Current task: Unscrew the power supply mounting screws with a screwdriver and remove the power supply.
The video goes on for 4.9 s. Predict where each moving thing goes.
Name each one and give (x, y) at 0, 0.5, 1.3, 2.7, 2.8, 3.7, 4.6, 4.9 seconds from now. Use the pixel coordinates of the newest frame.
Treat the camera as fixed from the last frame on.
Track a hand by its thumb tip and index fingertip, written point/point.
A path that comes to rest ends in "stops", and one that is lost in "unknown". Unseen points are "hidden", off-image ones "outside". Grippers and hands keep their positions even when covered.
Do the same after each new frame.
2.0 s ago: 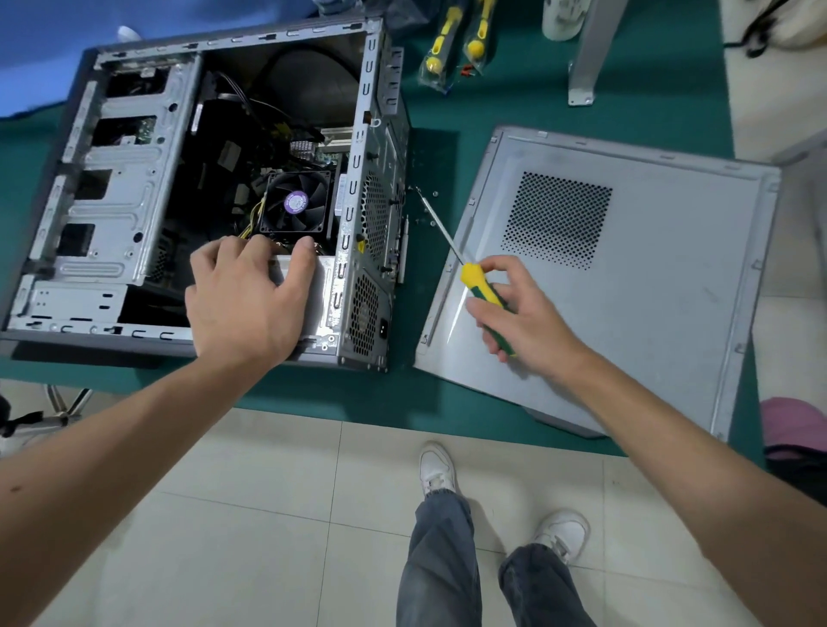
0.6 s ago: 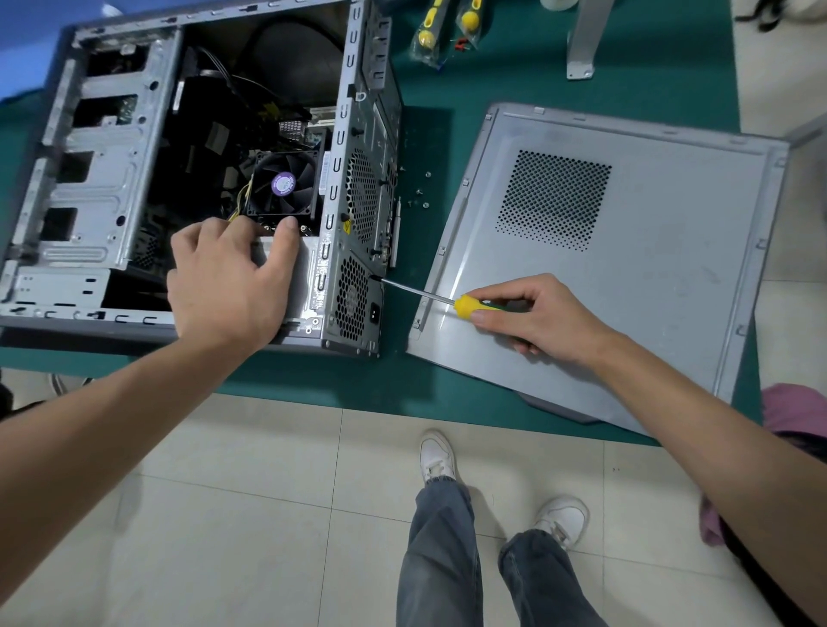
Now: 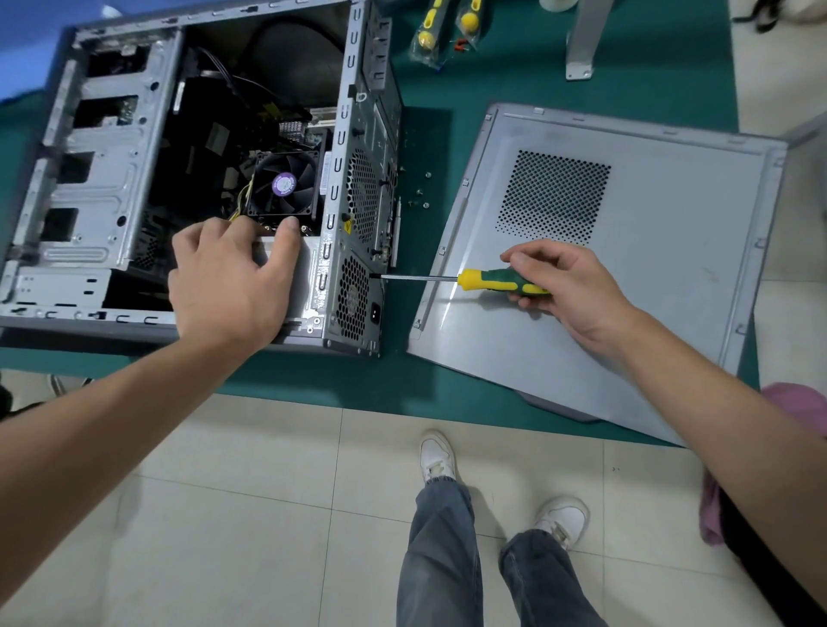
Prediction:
yellow and green screwdriver: (472, 279) (472, 271) (474, 267) (474, 280) (475, 277) (577, 232) (443, 305) (402, 314)
left hand: (286, 217)/(266, 260) (287, 218)/(266, 258) (286, 218)/(265, 259) (392, 260)/(392, 252) (386, 258)/(381, 255) (458, 233)/(467, 239) (306, 221)/(298, 236) (301, 222)/(292, 254)
right hand: (511, 264)/(505, 262) (514, 249)/(511, 255) (518, 270)/(521, 243) (522, 255)/(515, 261) (522, 258)/(518, 255) (611, 254)/(602, 252) (408, 339)/(414, 340) (369, 340)/(376, 345)

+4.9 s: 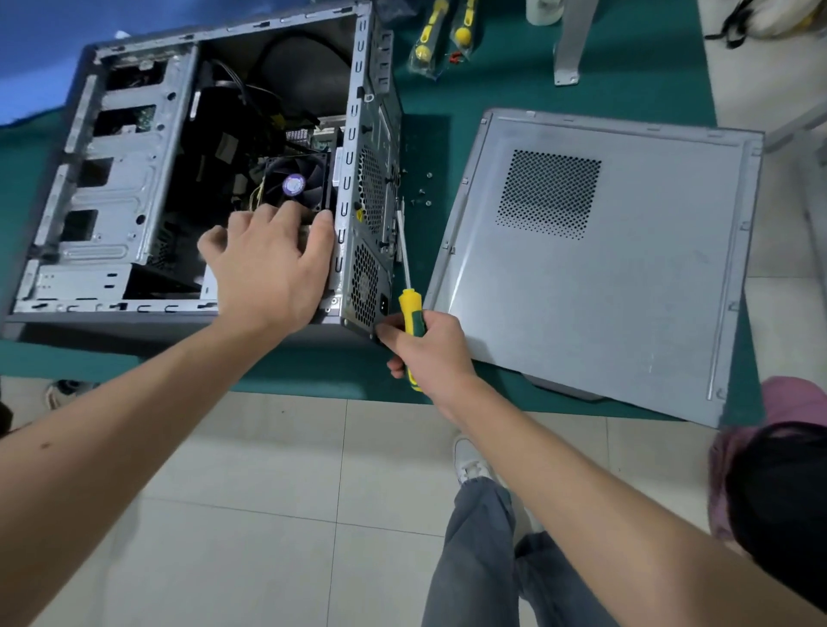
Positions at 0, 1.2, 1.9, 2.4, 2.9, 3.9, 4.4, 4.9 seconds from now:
yellow and green screwdriver: (411, 303) (399, 303) (398, 305) (420, 300) (488, 339) (475, 350) stops
right hand: (380, 328)/(387, 333) (375, 331)/(389, 345) (377, 328)/(388, 341) (408, 328)/(408, 326) (507, 345)/(494, 333) (492, 346)/(476, 341) stops

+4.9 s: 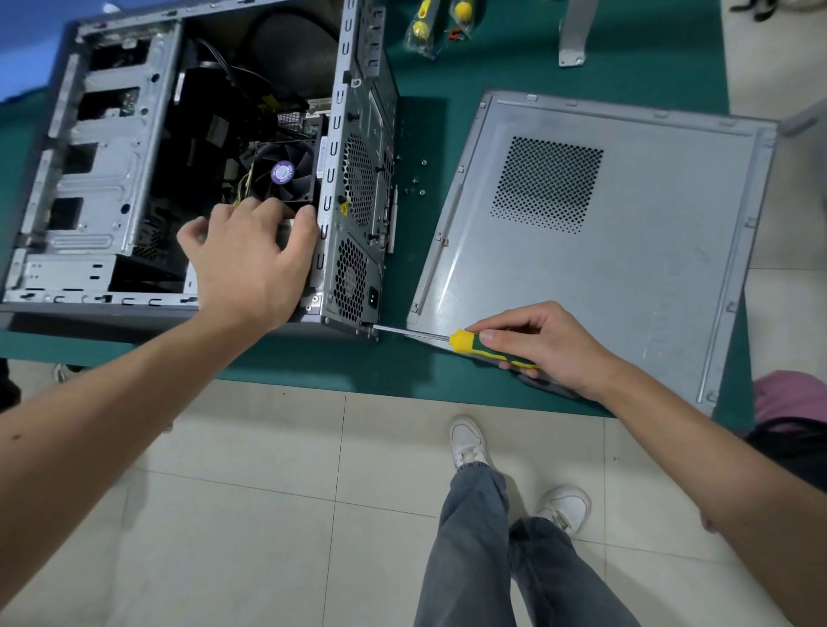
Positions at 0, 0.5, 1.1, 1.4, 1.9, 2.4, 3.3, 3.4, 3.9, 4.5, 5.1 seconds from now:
yellow and green screwdriver: (463, 341) (463, 328) (463, 319) (462, 324) (462, 325) (461, 342) (462, 328) stops
right hand: (481, 338)/(468, 334) (500, 313)/(499, 306) (506, 322)/(507, 293) (506, 316)/(503, 306) (512, 311)/(504, 309) (496, 321)/(488, 324) (498, 323)/(501, 320) (504, 311)/(497, 327) (504, 310)/(497, 321) (501, 322)/(498, 317) (500, 336)/(503, 314)

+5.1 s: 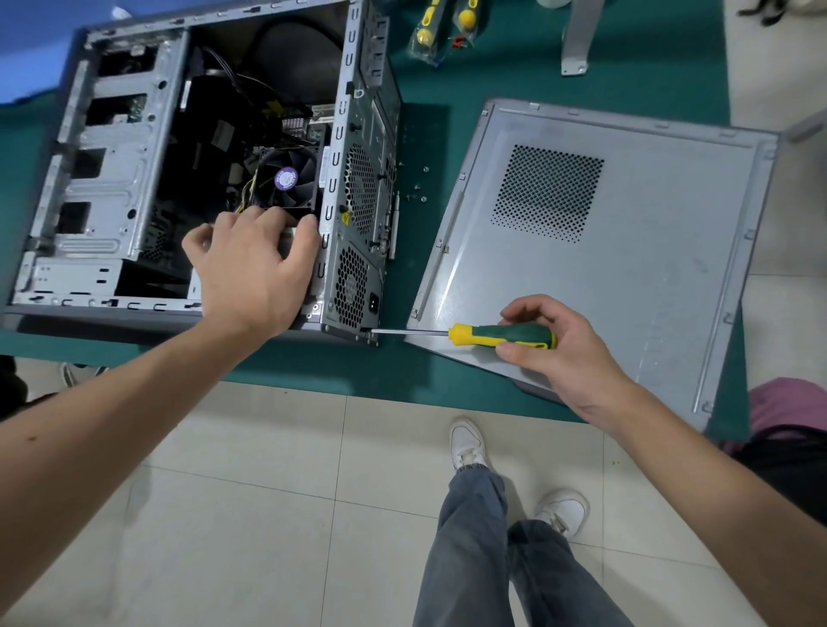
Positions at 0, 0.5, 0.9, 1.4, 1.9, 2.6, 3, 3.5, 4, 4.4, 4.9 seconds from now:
yellow and green screwdriver: (461, 335) (473, 310) (461, 318) (460, 315) (458, 319) (460, 309) (457, 323) (461, 309) (460, 314) stops
left hand: (300, 215)/(286, 260) (303, 216)/(294, 259) (304, 217)/(292, 261) (303, 217)/(293, 259) (303, 217)/(292, 257) (302, 217)/(293, 259) (302, 216)/(293, 260) (303, 217)/(296, 254) (302, 218)/(301, 240) (304, 225)/(300, 215) (338, 319)/(342, 279)
right hand: (498, 344)/(501, 322) (524, 314)/(504, 307) (511, 317)/(493, 313) (509, 324)/(495, 306) (507, 331)/(490, 311) (502, 323)/(495, 303) (502, 301)/(496, 301) (510, 318)/(515, 285) (509, 293)/(504, 301) (507, 295)/(507, 294) (515, 293)/(508, 295)

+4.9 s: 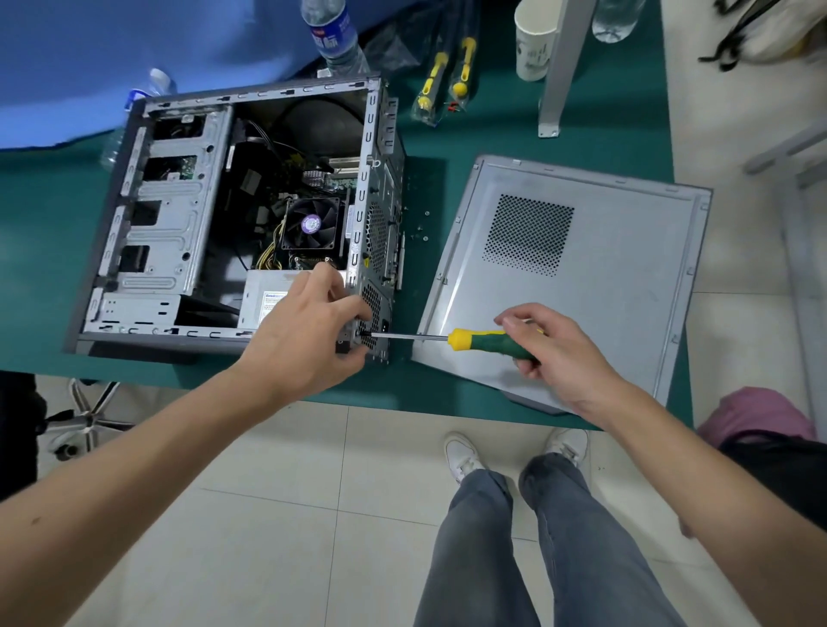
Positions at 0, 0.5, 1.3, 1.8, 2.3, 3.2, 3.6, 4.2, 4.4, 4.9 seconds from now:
yellow and green screwdriver: (460, 340) (461, 333) (461, 329) (468, 329) (478, 258) (442, 205) (415, 154) (159, 138) (152, 154) (152, 161)
left hand: (363, 344)/(365, 312) (364, 338)/(366, 315) (362, 329)/(370, 313) (368, 331)/(367, 329) (389, 279)/(397, 269) (321, 218)/(322, 243) (324, 217)/(324, 242) (158, 172)/(166, 188) (143, 181)/(148, 200) (159, 188)/(140, 179)
right hand: (503, 323)/(497, 324) (503, 336)/(504, 309) (502, 336)/(502, 302) (512, 336)/(509, 304) (436, 304)/(435, 292) (435, 226)/(440, 237) (393, 171)/(389, 179) (285, 111)/(310, 91) (334, 132)/(350, 87) (347, 133)/(355, 93)

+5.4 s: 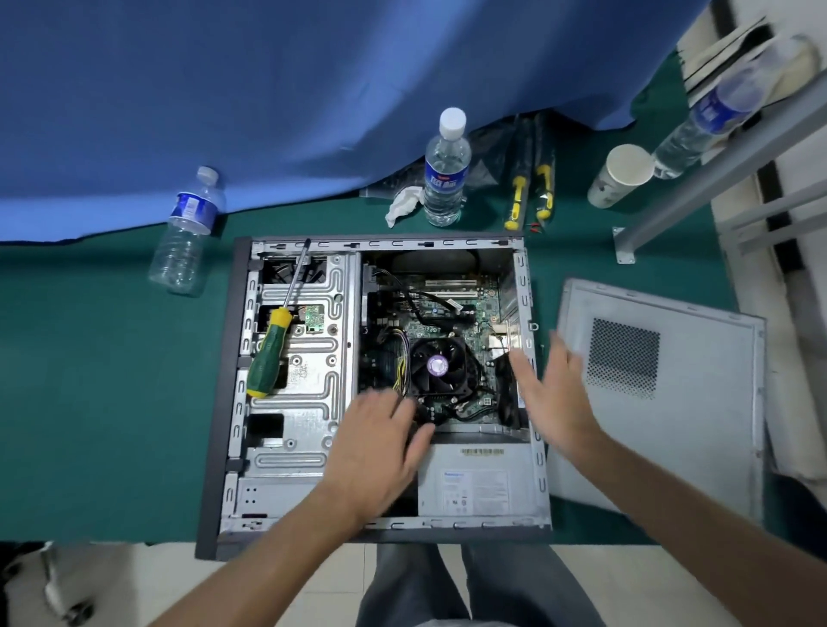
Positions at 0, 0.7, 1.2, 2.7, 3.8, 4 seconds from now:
silver power supply unit: (476, 480) (481, 482) (464, 482) (445, 486) (441, 478) (441, 471)
left hand: (435, 424)/(413, 416) (477, 450)/(446, 430) (462, 447)/(428, 428) (439, 445)/(412, 434) (434, 431)/(409, 420) (432, 422)/(408, 420)
right hand: (509, 348)/(546, 327) (505, 449)/(493, 460) (500, 447)/(491, 450) (446, 463)/(466, 432) (447, 445)/(463, 430) (445, 429)/(467, 420)

